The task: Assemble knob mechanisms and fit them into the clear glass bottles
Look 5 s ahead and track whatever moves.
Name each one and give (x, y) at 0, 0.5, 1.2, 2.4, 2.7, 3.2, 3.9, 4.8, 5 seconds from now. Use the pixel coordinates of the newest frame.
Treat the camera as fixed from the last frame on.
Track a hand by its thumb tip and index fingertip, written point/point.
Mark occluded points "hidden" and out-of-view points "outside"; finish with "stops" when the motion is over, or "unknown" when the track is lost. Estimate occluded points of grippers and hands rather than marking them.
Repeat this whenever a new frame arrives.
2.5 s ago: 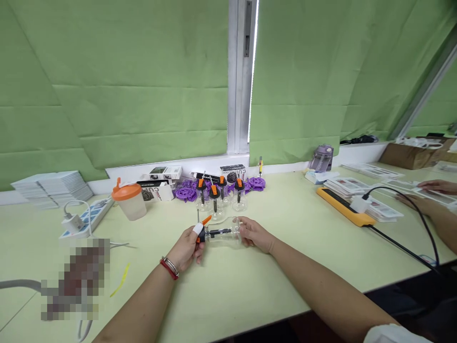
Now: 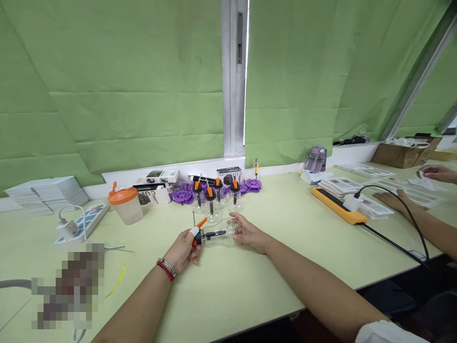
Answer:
clear glass bottle: (222, 233) (222, 234) (222, 234) (221, 234) (221, 234) (222, 233) (210, 235) (170, 227) (168, 223)
black spray head with orange lever: (197, 236) (197, 237) (197, 237) (197, 237) (197, 237) (197, 235) (192, 224) (165, 211) (164, 209)
glass bottle with black and orange sprayer: (211, 205) (211, 205) (211, 205) (211, 205) (211, 205) (211, 205) (211, 205) (213, 210) (247, 209)
black plastic pump tube: (219, 232) (219, 234) (219, 233) (219, 233) (219, 233) (220, 232) (206, 232) (169, 226) (167, 223)
left hand: (199, 227)/(200, 236) (199, 228)/(200, 235) (200, 229)/(201, 235) (200, 229)/(202, 235) (201, 229)/(202, 234) (201, 230)/(202, 233) (205, 236)/(198, 221) (179, 223)/(160, 212) (178, 224)/(160, 218)
right hand: (232, 235)/(228, 217) (230, 229)/(226, 223) (231, 227)/(226, 224) (230, 230)/(227, 223) (229, 226)/(227, 224) (231, 223)/(230, 227) (218, 229)/(213, 232) (208, 225)/(216, 208) (239, 219)/(246, 206)

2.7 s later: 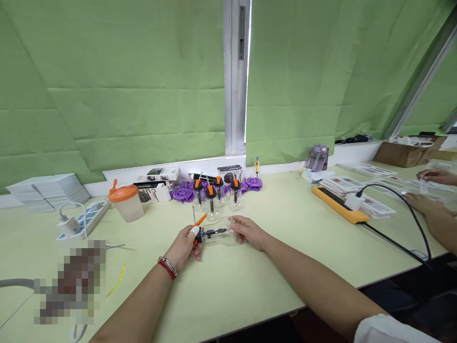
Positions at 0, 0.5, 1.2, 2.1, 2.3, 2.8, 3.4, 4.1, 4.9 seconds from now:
clear glass bottle: (221, 232) (222, 231) (210, 233) (171, 224) (169, 220) (175, 209) (173, 207) (198, 257) (196, 258)
black spray head with orange lever: (197, 234) (198, 233) (192, 222) (166, 209) (164, 207) (169, 193) (169, 193) (195, 227) (196, 228)
glass bottle with black and orange sprayer: (211, 203) (211, 203) (211, 203) (214, 208) (248, 207) (252, 192) stops
black plastic pump tube: (219, 231) (220, 230) (207, 230) (170, 223) (168, 220) (173, 207) (173, 207) (197, 254) (195, 251)
left hand: (201, 226)/(202, 231) (201, 227)/(202, 231) (205, 233)/(199, 219) (179, 221)/(161, 210) (179, 222)/(160, 216) (179, 216)/(165, 207) (181, 204)/(161, 197) (196, 241)/(198, 223) (200, 227)/(200, 230)
right hand: (230, 224)/(228, 222) (231, 221)/(230, 225) (219, 227)/(214, 230) (209, 223)/(217, 206) (240, 217)/(247, 204) (246, 203)/(256, 192) (238, 225)/(237, 205) (226, 205)/(228, 219) (223, 215)/(226, 221)

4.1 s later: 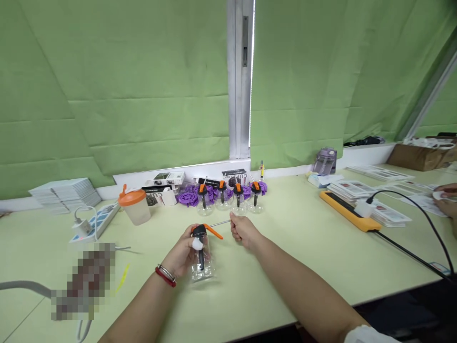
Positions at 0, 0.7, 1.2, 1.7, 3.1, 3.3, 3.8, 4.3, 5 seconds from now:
clear glass bottle: (202, 262) (200, 263) (193, 266) (194, 266) (198, 242) (205, 232) (211, 233) stops
black spray head with orange lever: (200, 232) (201, 233) (194, 235) (195, 236) (176, 227) (180, 229) (188, 235) stops
black plastic pump tube: (201, 259) (199, 256) (193, 256) (194, 257) (194, 240) (204, 230) (205, 232) (210, 236) (207, 232)
left hand: (201, 246)/(203, 228) (205, 233)/(205, 235) (197, 231)/(199, 241) (199, 232)/(199, 240) (183, 224)/(185, 226) (190, 224)/(190, 224) (189, 222)/(191, 234) (191, 223)/(193, 233) (188, 226)/(191, 236)
right hand: (230, 210)/(232, 224) (228, 220)/(230, 226) (223, 220)/(225, 228) (222, 226)/(225, 228) (220, 221)/(218, 232) (217, 223)/(213, 234) (220, 238)/(218, 211) (220, 227)/(218, 224) (220, 247)/(209, 221)

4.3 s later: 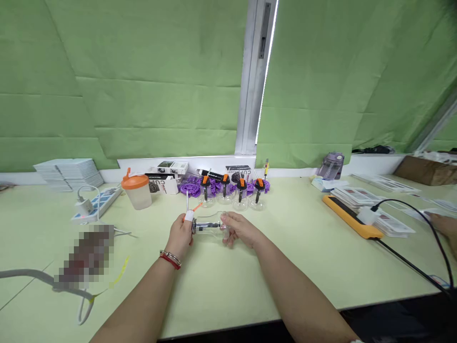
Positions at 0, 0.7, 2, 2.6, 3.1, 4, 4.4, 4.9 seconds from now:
clear glass bottle: (214, 226) (211, 224) (270, 214) (278, 205) stops
black spray head with orange lever: (191, 224) (188, 224) (179, 220) (182, 221) (189, 225) (203, 220) (201, 227) (204, 227)
black plastic pump tube: (211, 226) (208, 222) (198, 216) (201, 218) (209, 225) (220, 222) (217, 228) (217, 226)
left hand: (192, 211)/(193, 222) (189, 214)/(190, 224) (180, 212)/(180, 219) (183, 214)/(182, 220) (192, 216)/(189, 223) (209, 221)/(206, 215) (210, 224)/(208, 226) (210, 223)/(210, 230)
right hand: (221, 218)/(218, 215) (220, 237)/(211, 211) (267, 224)/(275, 216) (270, 215)/(285, 209) (219, 223)/(219, 216) (224, 223)/(221, 227) (220, 229)/(218, 224) (219, 229)/(216, 224)

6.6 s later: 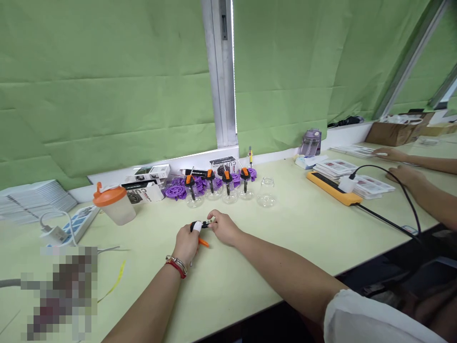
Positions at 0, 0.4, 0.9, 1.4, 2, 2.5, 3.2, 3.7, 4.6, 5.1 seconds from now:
black spray head with orange lever: (194, 229) (194, 227) (194, 227) (194, 227) (193, 228) (191, 231) (191, 235) (191, 235) (186, 234) (184, 234)
black plastic pump tube: (208, 225) (208, 224) (209, 225) (208, 225) (208, 224) (213, 227) (222, 234) (222, 234) stops
left hand: (200, 221)/(202, 231) (199, 221)/(201, 231) (199, 221)/(202, 230) (199, 221)/(201, 232) (199, 221)/(200, 231) (200, 224)/(197, 235) (201, 229)/(194, 239) (201, 228)/(194, 239) (194, 229)/(188, 238) (191, 230)/(185, 237)
right hand: (211, 225)/(208, 222) (210, 225)/(208, 222) (211, 225)/(208, 221) (211, 225)/(208, 221) (211, 225)/(208, 219) (215, 229)/(214, 228) (226, 217)/(221, 217) unknown

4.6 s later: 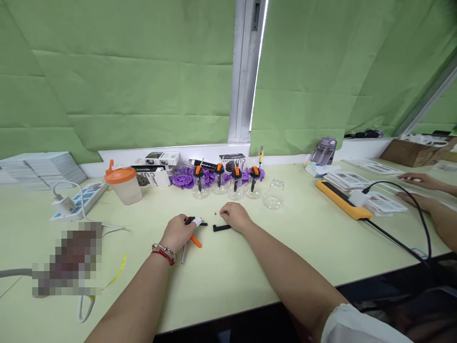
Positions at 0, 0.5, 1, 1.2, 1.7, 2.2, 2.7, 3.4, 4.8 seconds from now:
black plastic pump tube: (222, 228) (221, 227) (242, 212) (243, 211) (248, 210) (252, 209) (238, 216) stops
small metal spring: hidden hidden hidden hidden (238, 215) (238, 211) (238, 211) (239, 209) (245, 200)
right hand: (224, 214)/(219, 218) (225, 231)/(223, 226) (245, 214)/(243, 212) (244, 210)/(243, 209) (250, 208)/(250, 210) (252, 208)/(253, 209) (242, 222)/(243, 218) (239, 209)/(236, 208) (244, 204)/(241, 201)

